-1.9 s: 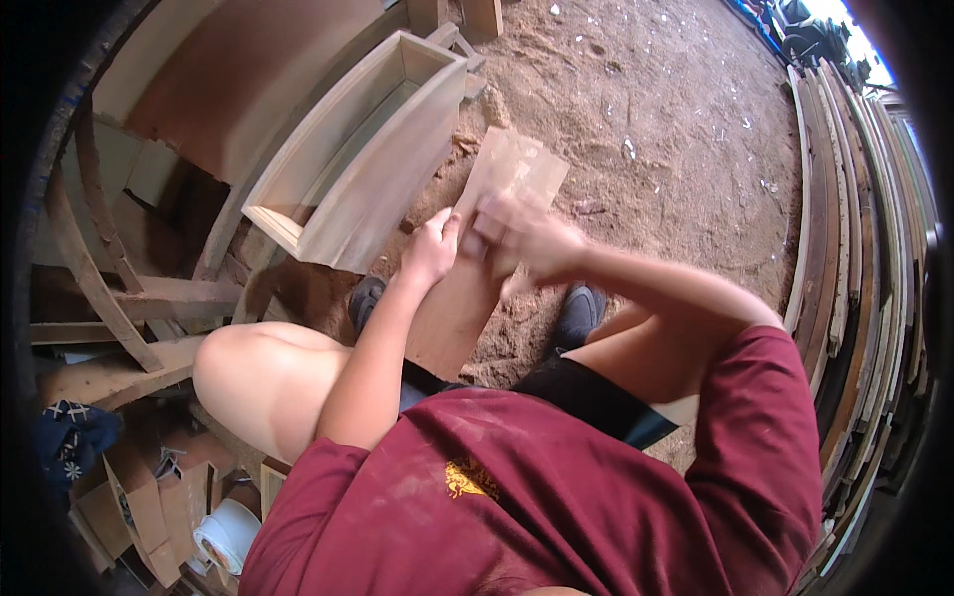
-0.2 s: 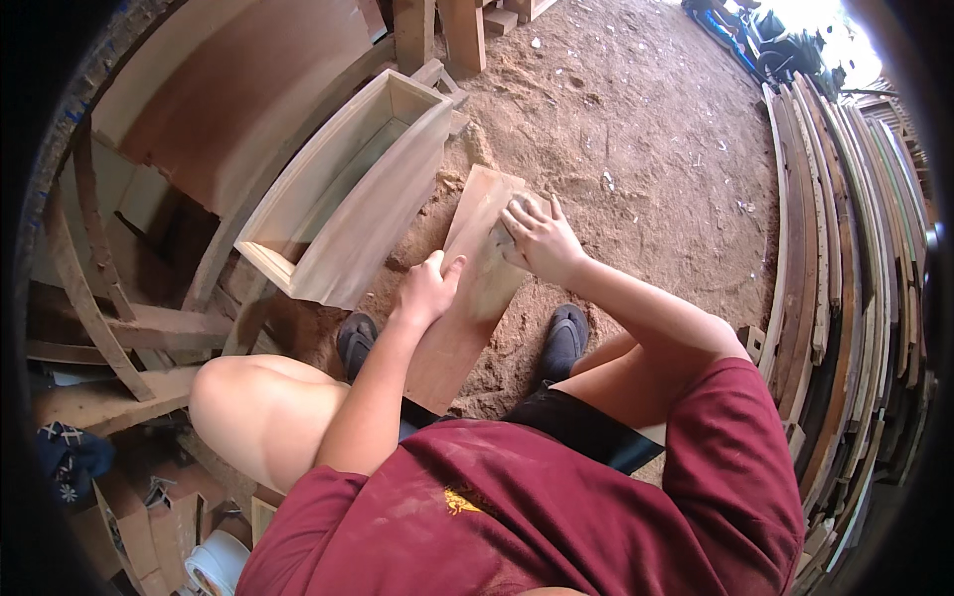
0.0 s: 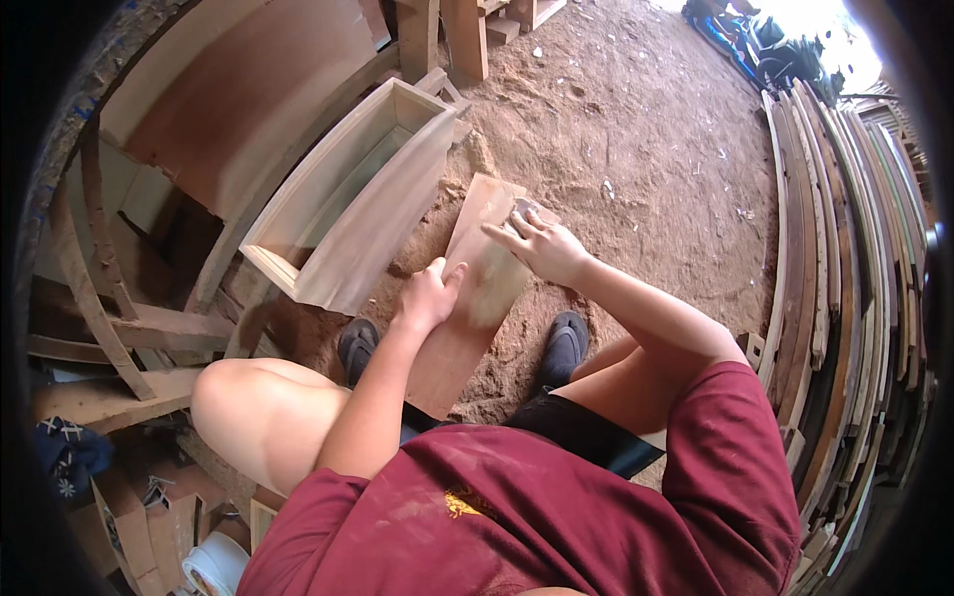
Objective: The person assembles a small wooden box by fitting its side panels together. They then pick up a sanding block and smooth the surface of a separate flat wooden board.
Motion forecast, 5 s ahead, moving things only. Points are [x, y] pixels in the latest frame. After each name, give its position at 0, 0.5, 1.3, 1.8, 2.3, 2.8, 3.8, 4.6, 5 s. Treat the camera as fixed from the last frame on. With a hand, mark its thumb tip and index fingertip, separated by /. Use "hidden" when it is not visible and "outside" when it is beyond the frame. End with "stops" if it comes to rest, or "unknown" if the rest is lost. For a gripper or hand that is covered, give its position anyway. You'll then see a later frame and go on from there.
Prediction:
small sanding block: [523, 215] [524, 220] [495, 291] [486, 302] [531, 209] [501, 259] [471, 314] [496, 252] [509, 239]
right hand: [519, 253]/[503, 220] [520, 244]/[515, 220] [513, 300]/[483, 280] [505, 299]/[482, 283] [528, 241]/[512, 218] [509, 288]/[486, 260] [500, 319]/[471, 309] [512, 276]/[486, 259] [516, 273]/[491, 256]

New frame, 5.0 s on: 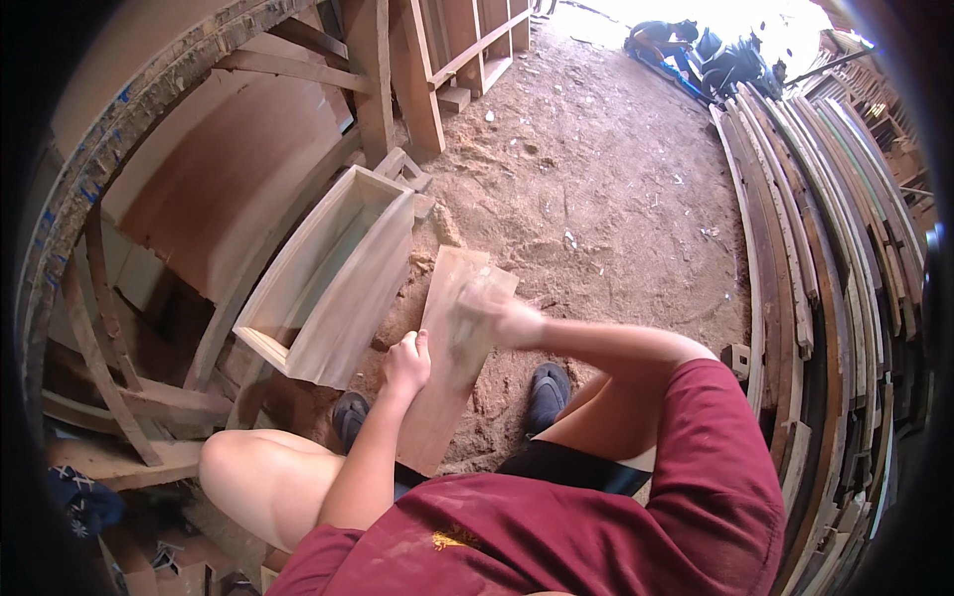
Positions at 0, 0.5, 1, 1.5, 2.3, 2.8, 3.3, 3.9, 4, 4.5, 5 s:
small sanding block: [474, 304] [464, 335] [443, 382] [441, 377] [447, 353] [448, 356] [469, 309] [469, 306] [439, 365] [447, 353] [448, 346]
right hand: [485, 335]/[460, 322] [485, 352]/[460, 341] [471, 388]/[445, 384] [465, 380]/[436, 374] [470, 361]/[443, 347] [475, 360]/[449, 349] [478, 329]/[456, 316] [479, 334]/[456, 314] [463, 376]/[436, 362] [467, 363]/[440, 353] [474, 358]/[452, 346]

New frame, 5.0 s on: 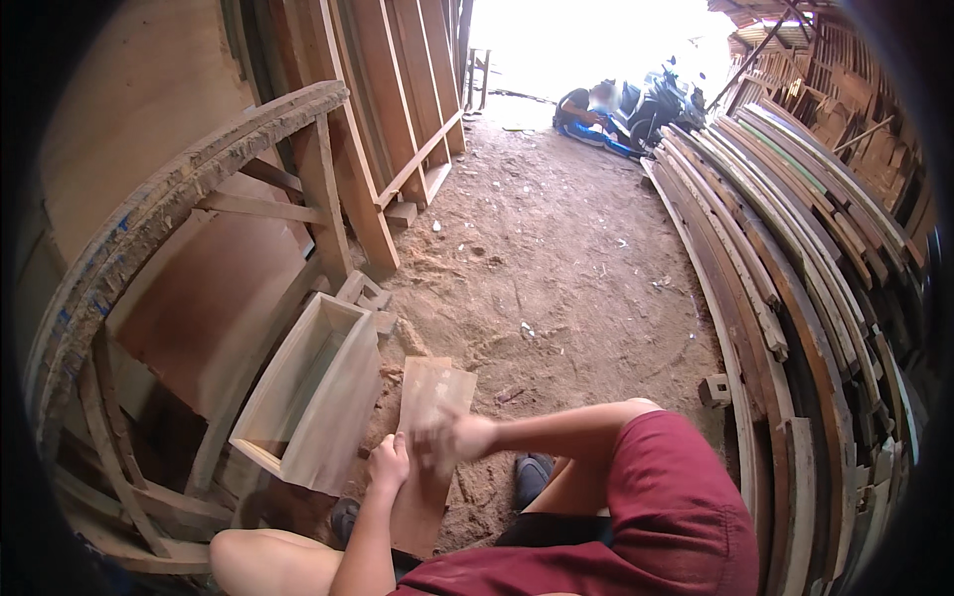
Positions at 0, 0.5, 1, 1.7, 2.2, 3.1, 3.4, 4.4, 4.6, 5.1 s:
small sanding block: [428, 444] [441, 414] [443, 401] [423, 455] [424, 476] [430, 466] [449, 397] [446, 401] [427, 486] [430, 478]
right hand: [454, 451]/[431, 444] [453, 430]/[428, 423] [459, 419]/[437, 409] [447, 458]/[421, 455] [450, 474]/[420, 474] [456, 465]/[429, 466] [466, 410]/[441, 402] [458, 426]/[433, 416] [453, 485]/[429, 486] [454, 474]/[430, 472]

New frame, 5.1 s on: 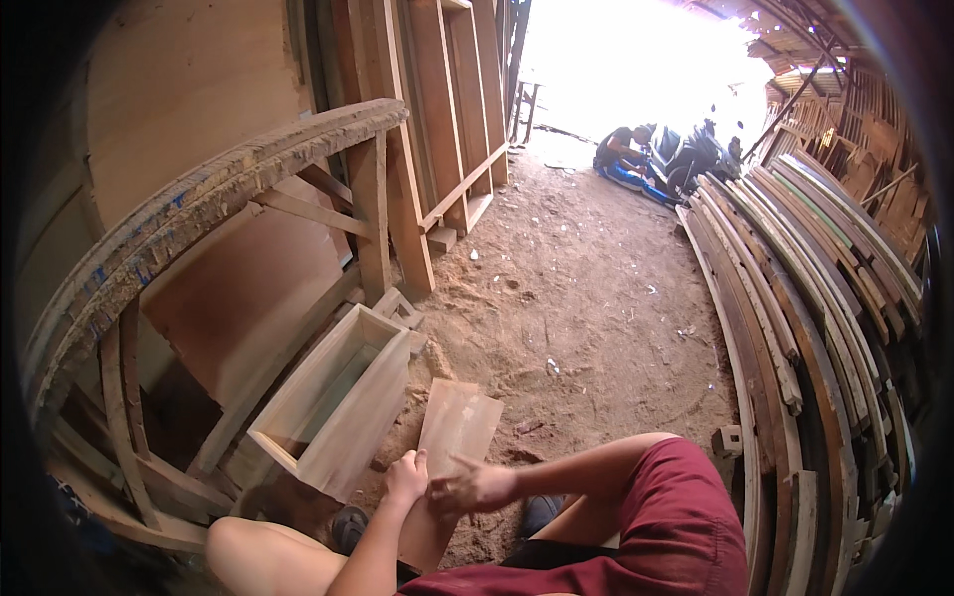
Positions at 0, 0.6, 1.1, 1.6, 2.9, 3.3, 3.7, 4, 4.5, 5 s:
small sanding block: [443, 498] [467, 421] [472, 415] [469, 417] [460, 440] [450, 469] [441, 500] [474, 421] [466, 440] [467, 430]
right hand: [467, 496]/[443, 492] [486, 444]/[460, 432] [484, 436]/[461, 426] [483, 439]/[455, 428] [476, 453]/[452, 442] [471, 478]/[446, 471] [460, 505]/[435, 505] [485, 445]/[460, 429] [476, 455]/[450, 440] [475, 455]/[454, 446]

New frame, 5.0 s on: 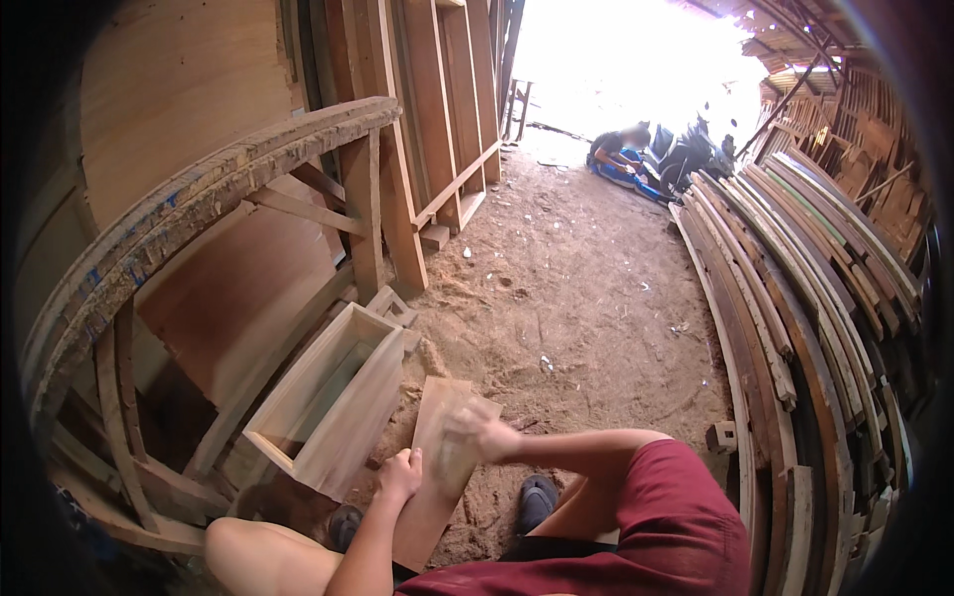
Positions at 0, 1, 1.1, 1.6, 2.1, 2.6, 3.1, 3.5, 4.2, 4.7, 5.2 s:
small sanding block: [458, 429] [449, 470] [442, 483] [441, 494] [451, 475] [450, 478] [456, 463] [443, 489] [475, 422] stops
right hand: [466, 453]/[445, 445] [465, 480]/[440, 472] [464, 485]/[438, 479] [460, 502]/[438, 497] [471, 478]/[444, 468] [466, 489]/[443, 483] [467, 473]/[445, 467] [460, 498]/[438, 491] [475, 447]/[456, 440] stops

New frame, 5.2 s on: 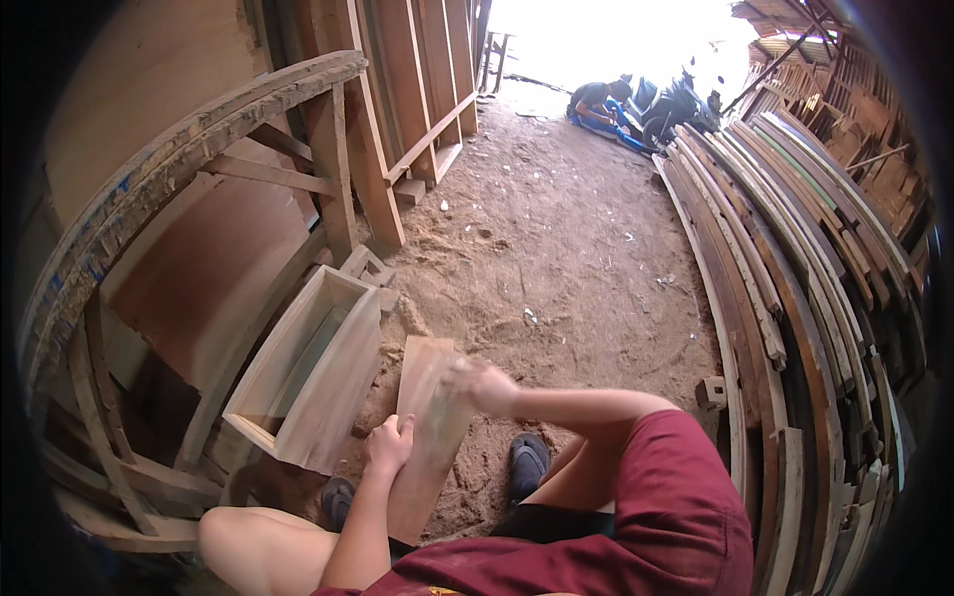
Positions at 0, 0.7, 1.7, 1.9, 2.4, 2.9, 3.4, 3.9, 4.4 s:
small sanding block: [455, 381] [448, 394] [456, 383] [425, 464] stops
right hand: [464, 410]/[439, 400] [464, 413]/[441, 404] [472, 409]/[447, 397] [449, 470]/[428, 470] [452, 475]/[429, 472] [452, 467]/[426, 466] [453, 471]/[428, 473] [451, 478]/[430, 469] [449, 481]/[427, 471]

